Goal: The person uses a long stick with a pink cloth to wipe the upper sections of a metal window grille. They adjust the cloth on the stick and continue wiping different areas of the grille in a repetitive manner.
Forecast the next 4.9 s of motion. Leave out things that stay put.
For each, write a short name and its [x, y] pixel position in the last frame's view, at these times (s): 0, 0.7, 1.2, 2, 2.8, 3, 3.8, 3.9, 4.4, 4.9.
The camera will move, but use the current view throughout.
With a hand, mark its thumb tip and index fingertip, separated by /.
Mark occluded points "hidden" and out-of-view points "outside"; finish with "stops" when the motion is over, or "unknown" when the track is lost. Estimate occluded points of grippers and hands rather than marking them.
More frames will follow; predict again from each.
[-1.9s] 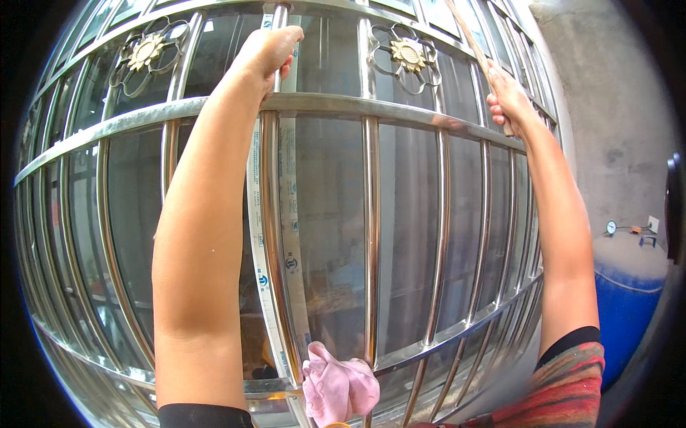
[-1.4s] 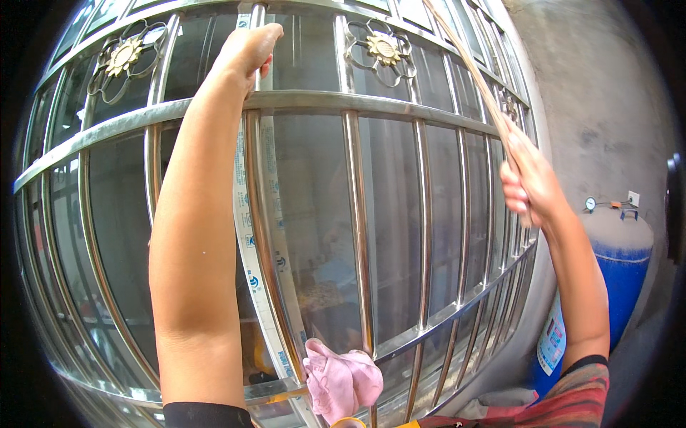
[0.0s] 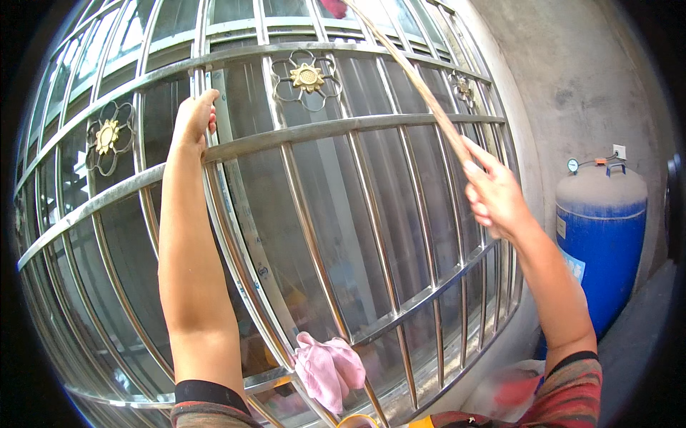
long forked wooden stick: [420, 86] [342, 28] [389, 119] [455, 144] [500, 128] [496, 120] [453, 92] [449, 84] [407, 26] [388, 24]
dark pink cloth: [334, 6] [328, 4] [322, 1] [332, 11] outside [398, 2] [381, 5] [385, 2] hidden hidden
right hand: [467, 165]/[463, 145] [349, 63]/[352, 64] [419, 228]/[426, 196] [520, 331]/[508, 304] [549, 311]/[544, 283] [550, 279]/[544, 253] [500, 190]/[496, 167] [495, 169]/[489, 146] [434, 63]/[428, 57] [399, 45]/[394, 42]

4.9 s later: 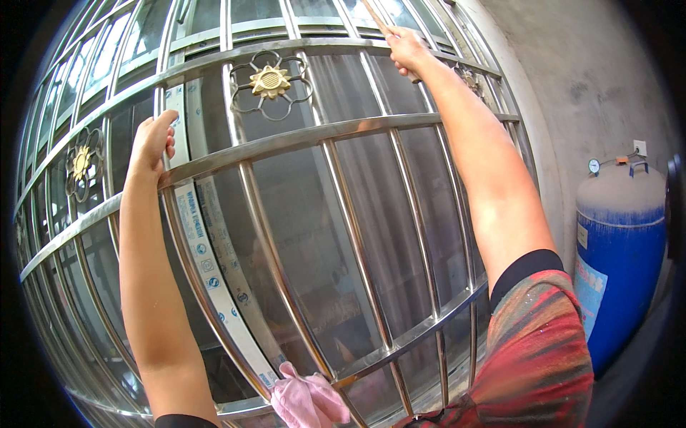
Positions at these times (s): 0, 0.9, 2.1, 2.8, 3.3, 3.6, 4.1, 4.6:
long forked wooden stick: [373, 14] [371, 17] [372, 11] [438, 101] [378, 18] [400, 63] [441, 95] [370, 23]
dark pink cloth: hidden hidden hidden [354, 6] [373, 7] [382, 8] [365, 1] [371, 7]
right hand: [388, 35]/[383, 34] [380, 48]/[379, 53] [396, 53]/[399, 55] [485, 193]/[485, 155] [386, 40]/[388, 41] [420, 115]/[420, 92] [490, 197]/[490, 164] [370, 51]/[375, 58]

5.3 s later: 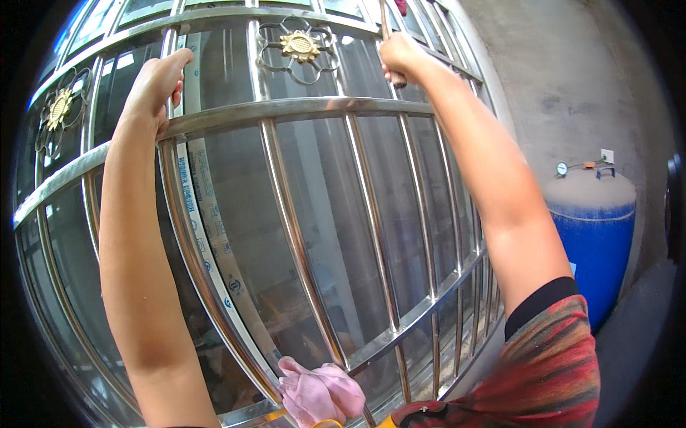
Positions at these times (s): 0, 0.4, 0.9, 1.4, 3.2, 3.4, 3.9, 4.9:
long forked wooden stick: [384, 21] [420, 75] [384, 16] [380, 14] [489, 156] [503, 168] [526, 219] [511, 288]
dark pink cloth: [401, 6] outside outside hidden [420, 22] [449, 46] [484, 148] [454, 207]
left hand: [186, 56]/[180, 80] [194, 51]/[189, 69] [190, 55]/[186, 78] [192, 57]/[187, 78] [175, 54]/[156, 59] [246, 19]/outside [464, 137]/[440, 128] [444, 154]/[451, 160]
right hand: [379, 55]/[374, 66] [445, 159]/[449, 127] [383, 51]/[379, 62] [376, 43]/[370, 49] [478, 301]/[481, 307] [490, 307]/[493, 315] [502, 349]/[508, 358] [523, 389]/[528, 395]

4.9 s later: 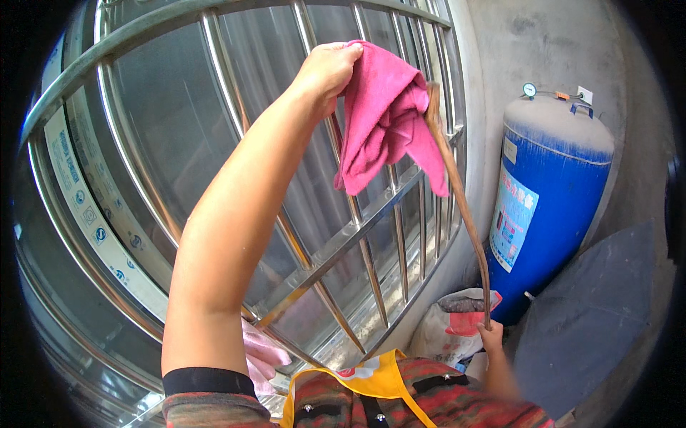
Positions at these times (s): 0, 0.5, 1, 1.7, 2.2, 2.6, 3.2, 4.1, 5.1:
long forked wooden stick: [464, 209] [486, 232] [526, 210] [545, 177] [556, 184] [548, 208] [548, 207] [553, 191] [531, 219]
dark pink cloth: [386, 112] [399, 103] [402, 142] [454, 265] [464, 281] [456, 287] [451, 281] [473, 268] [453, 262]
left hand: [363, 46]/[373, 53] [344, 26]/[356, 29] [366, 54]/[383, 60] [448, 198]/[450, 213] [437, 263]/[443, 270] [433, 254]/[441, 262] [427, 253]/[422, 258] [416, 285]/[412, 273] [421, 220]/[413, 221]
right hand: [478, 325]/[484, 332] [486, 340]/[489, 347] [481, 314]/[481, 324] [484, 246]/[485, 241] [493, 252]/[497, 254] [500, 255]/[504, 257] [505, 248]/[507, 252] [518, 224]/[519, 224] [512, 254]/[513, 244]

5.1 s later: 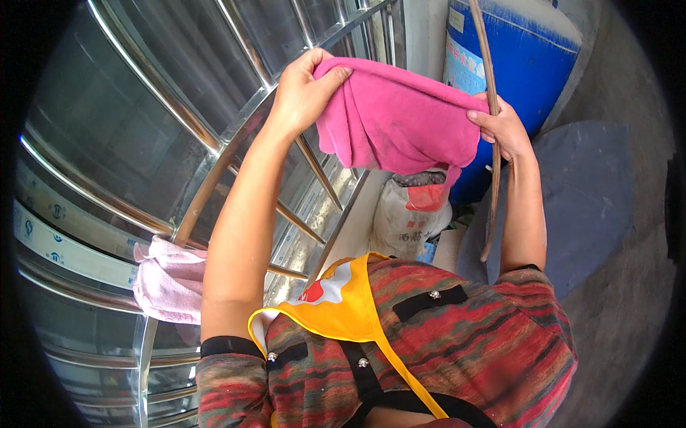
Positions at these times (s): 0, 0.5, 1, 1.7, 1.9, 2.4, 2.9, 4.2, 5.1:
long forked wooden stick: [489, 73] [504, 51] [516, 54] [509, 36] [518, 22] [569, 19] [538, 12] [615, 54] [498, 15]
dark pink cloth: [397, 118] [411, 105] [425, 142] [474, 114] [472, 132] [478, 121] [476, 139] [487, 161] [409, 157]
left hand: [346, 70]/[337, 74] [358, 63]/[341, 69] [373, 59]/[349, 62] [476, 182]/[462, 160] [480, 229]/[485, 191] [404, 137]/[405, 124] [457, 172]/[458, 152] [365, 164]/[375, 158] [370, 78]/[407, 66]
right hand: [469, 110]/[469, 100] [496, 83]/[499, 83] [506, 81]/[509, 83] [492, 54]/[492, 55] [490, 43]/[489, 44] [524, 31]/[513, 26] [502, 38]/[490, 36] [582, 71]/[562, 62] [455, 84]/[444, 91]

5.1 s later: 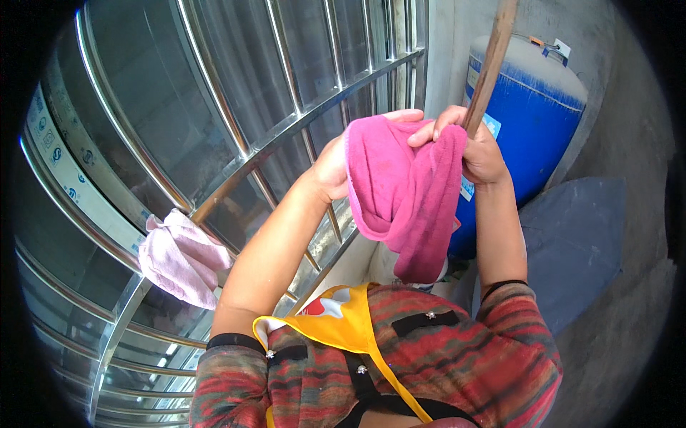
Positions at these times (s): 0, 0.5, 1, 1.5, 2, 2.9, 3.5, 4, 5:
long forked wooden stick: [489, 73] [467, 88] [448, 112] [459, 111] [458, 116] [406, 87] [323, 130] [327, 129] [376, 144]
dark pink cloth: [405, 187] [397, 203] [392, 204] [412, 202] [380, 197] outside [295, 1] [263, 10] [346, 2]
left hand: [383, 119]/[414, 114] [395, 131]/[426, 125] [391, 135]/[422, 132] [393, 142]/[415, 159] [391, 140]/[393, 139] outside outside outside [454, 56]/[467, 16]
right hand: [448, 130]/[440, 135] [434, 135]/[426, 139] [434, 147]/[423, 142] [440, 138]/[432, 132] [439, 158]/[433, 145] [429, 235]/[433, 240] [420, 245]/[428, 250] [416, 252]/[425, 256] [413, 243]/[417, 248]

